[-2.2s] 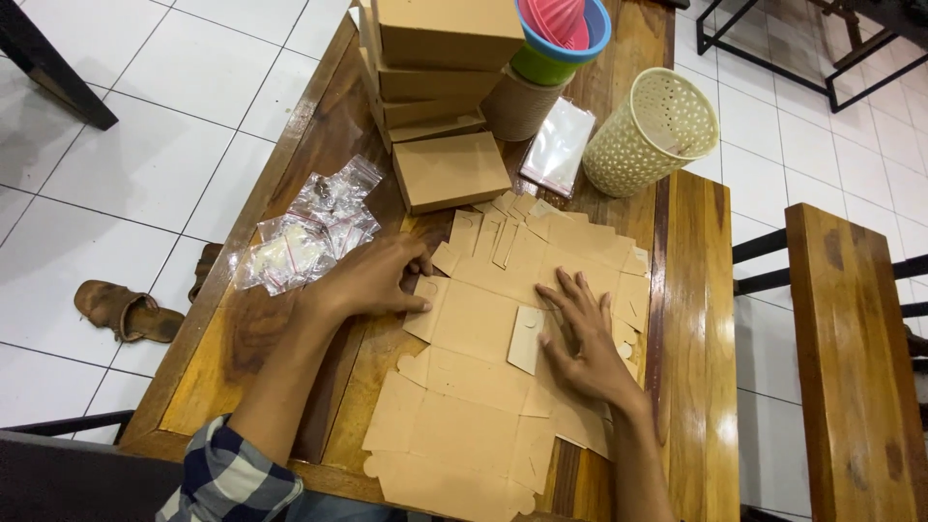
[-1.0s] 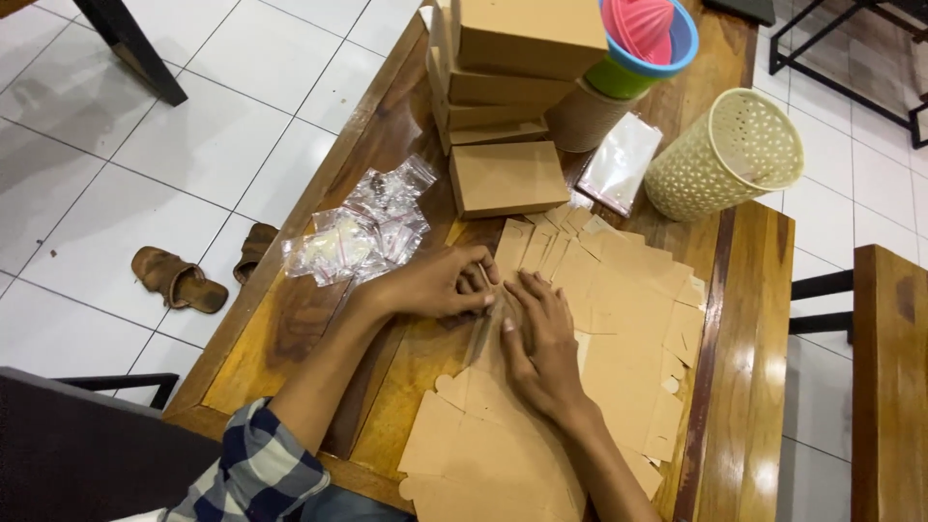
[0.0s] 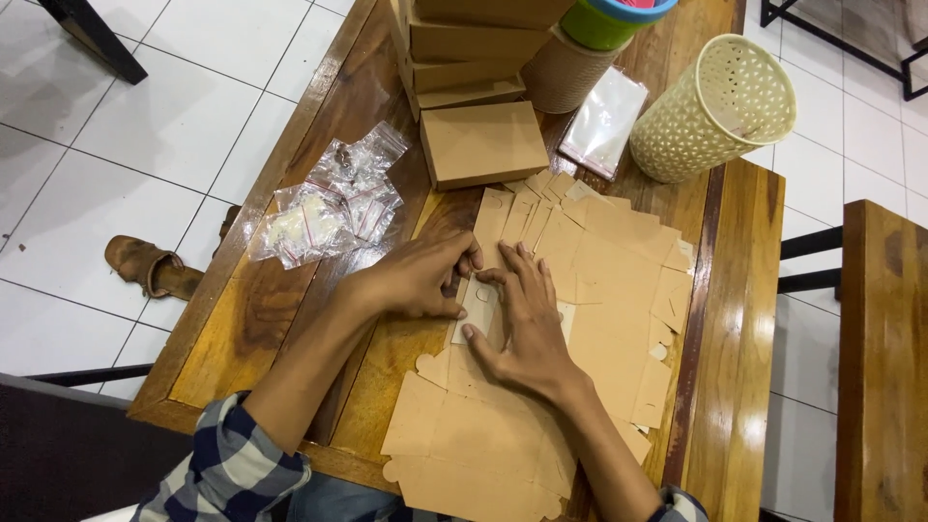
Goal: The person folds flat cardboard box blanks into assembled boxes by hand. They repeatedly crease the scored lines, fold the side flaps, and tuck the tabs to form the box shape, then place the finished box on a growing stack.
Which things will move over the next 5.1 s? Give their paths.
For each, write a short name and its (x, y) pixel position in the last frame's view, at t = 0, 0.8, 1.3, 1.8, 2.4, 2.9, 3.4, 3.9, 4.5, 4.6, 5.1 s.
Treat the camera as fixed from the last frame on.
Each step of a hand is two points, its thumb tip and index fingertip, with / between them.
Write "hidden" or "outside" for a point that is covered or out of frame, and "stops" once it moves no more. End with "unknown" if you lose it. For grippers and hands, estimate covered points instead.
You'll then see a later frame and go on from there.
left hand: (454, 318)/(469, 269) (456, 316)/(475, 263) (472, 279)/(477, 257) (457, 315)/(482, 261) (450, 341)/(480, 261) (462, 299)/(472, 262) (469, 285)/(472, 247) (457, 324)/(478, 250) (454, 330)/(474, 255) (457, 319)/(473, 255) (468, 292)/(473, 249)
right hand: (462, 331)/(475, 278) (458, 346)/(476, 277) (458, 345)/(490, 257) (459, 347)/(492, 252) (458, 346)/(490, 250) (459, 348)/(492, 252) (459, 347)/(491, 252) (459, 348)/(491, 251) (458, 347)/(486, 263) stops

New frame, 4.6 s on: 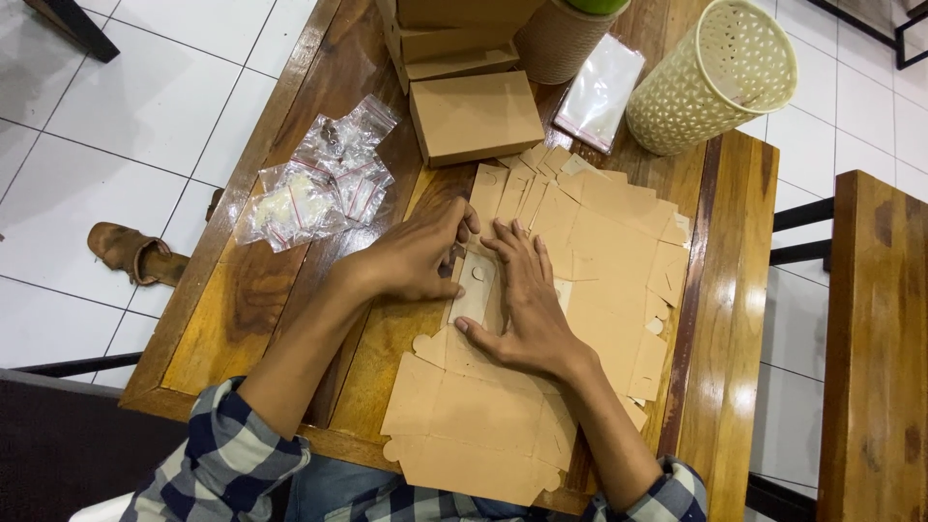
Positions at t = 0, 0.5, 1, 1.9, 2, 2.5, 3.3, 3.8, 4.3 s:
flat brown cardboard box blank: (490, 361) (491, 362) (489, 361) (488, 357) (488, 357) (500, 359) (627, 336) (512, 329) (507, 318)
left hand: (452, 299)/(467, 233) (462, 270)/(467, 227) (458, 274)/(465, 236) (453, 318)/(476, 233) (454, 320)/(479, 232) (463, 275)/(468, 226) (491, 301)/(481, 295) (407, 345)/(457, 334) (536, 328)/(548, 296)
right hand: (455, 325)/(479, 240) (456, 325)/(480, 239) (456, 326)/(480, 238) (455, 325)/(479, 236) (457, 326)/(481, 237) (570, 313)/(584, 294) (748, 402)/(743, 356) (625, 365)/(611, 346) (597, 338)/(579, 326)

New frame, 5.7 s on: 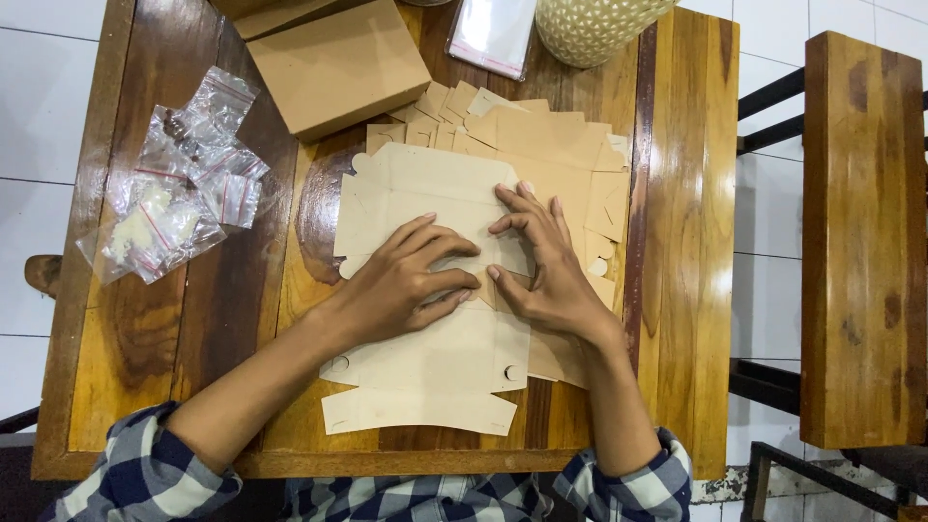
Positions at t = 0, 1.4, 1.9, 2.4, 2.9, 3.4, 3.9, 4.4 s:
right hand: (487, 273)/(488, 235) (489, 282)/(491, 197) (488, 274)/(481, 204) (490, 309)/(479, 213) (488, 311)/(481, 209) (488, 275)/(486, 200) (486, 291)/(487, 201) (489, 315)/(484, 208)

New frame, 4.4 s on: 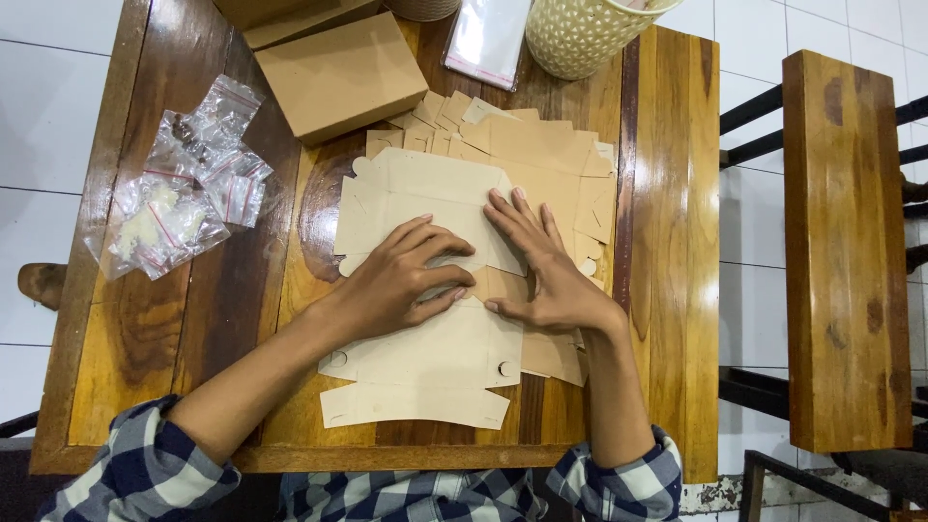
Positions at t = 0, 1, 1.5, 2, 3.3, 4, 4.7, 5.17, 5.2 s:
flat brown cardboard box blank: (428, 287) (429, 287) (427, 287) (428, 288) (424, 289) (419, 289) (455, 296) stops
left hand: (458, 292)/(465, 285) (459, 292)/(466, 283) (458, 291)/(465, 284) (459, 292)/(464, 285) (408, 278)/(418, 254) (353, 277)/(331, 276) (417, 299)/(403, 297) (406, 295)/(410, 286) (407, 293)/(411, 284)
right hand: (484, 312)/(479, 209) (479, 268)/(483, 205) (478, 296)/(479, 207) (480, 308)/(479, 209) (482, 266)/(484, 206) (473, 265)/(424, 239) (489, 261)/(442, 251) (437, 276)/(439, 249) (434, 278)/(439, 249)

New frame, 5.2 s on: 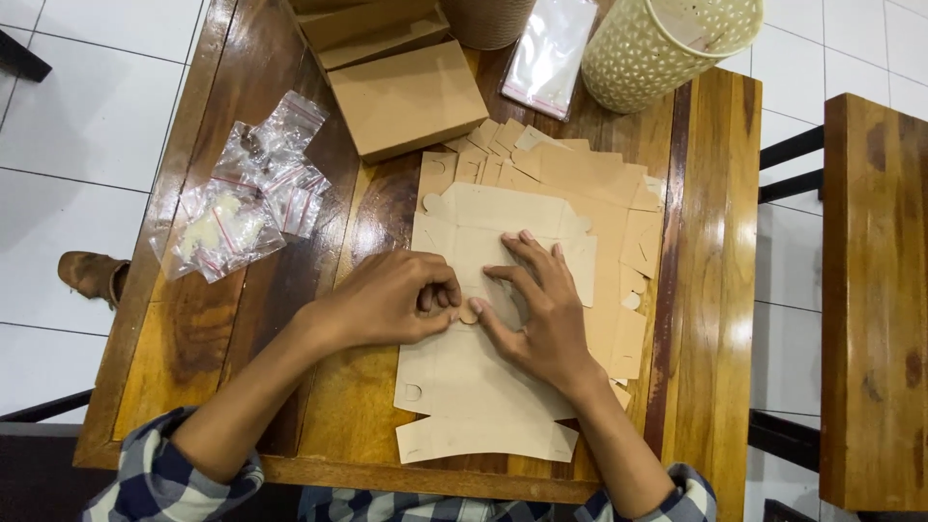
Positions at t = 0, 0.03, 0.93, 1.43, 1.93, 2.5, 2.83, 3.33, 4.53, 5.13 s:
left hand: (448, 316)/(452, 307) (448, 314)/(453, 304) (440, 324)/(449, 280) (439, 305)/(448, 274) (443, 298)/(449, 278) (439, 319)/(445, 282) (441, 302)/(447, 281) (444, 298)/(452, 271) (443, 309)/(451, 272) (447, 291)/(454, 269)

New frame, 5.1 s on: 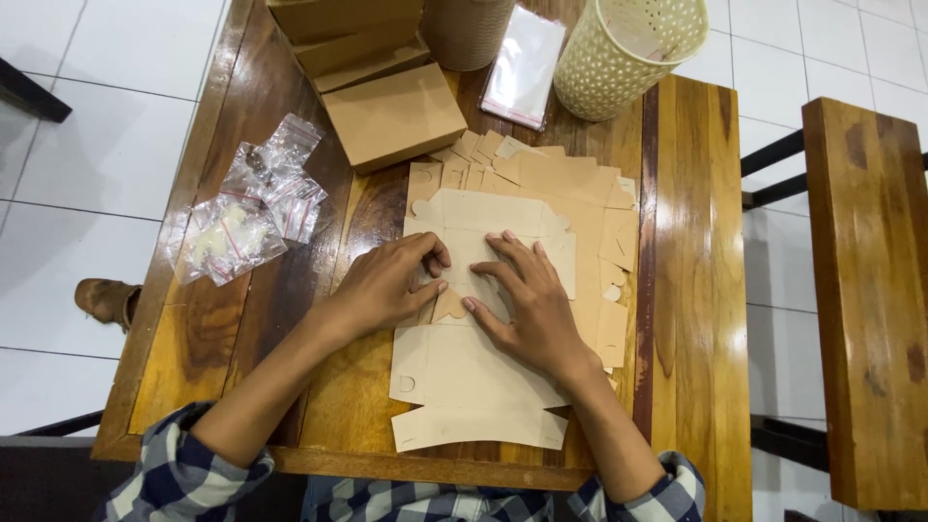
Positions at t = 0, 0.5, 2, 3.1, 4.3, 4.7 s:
flat brown cardboard box blank: (483, 313) (487, 316) (454, 327) (498, 323) (485, 316) (485, 315)
left hand: (436, 288)/(442, 267) (434, 309)/(443, 274) (439, 278)/(449, 259) (414, 340)/(423, 339) (512, 380)/(512, 324) (511, 383)/(515, 322)
right hand: (464, 302)/(470, 270) (506, 312)/(496, 272) (522, 371)/(528, 349) (604, 288)/(569, 287) (533, 333)/(554, 260) (530, 323)/(558, 252)

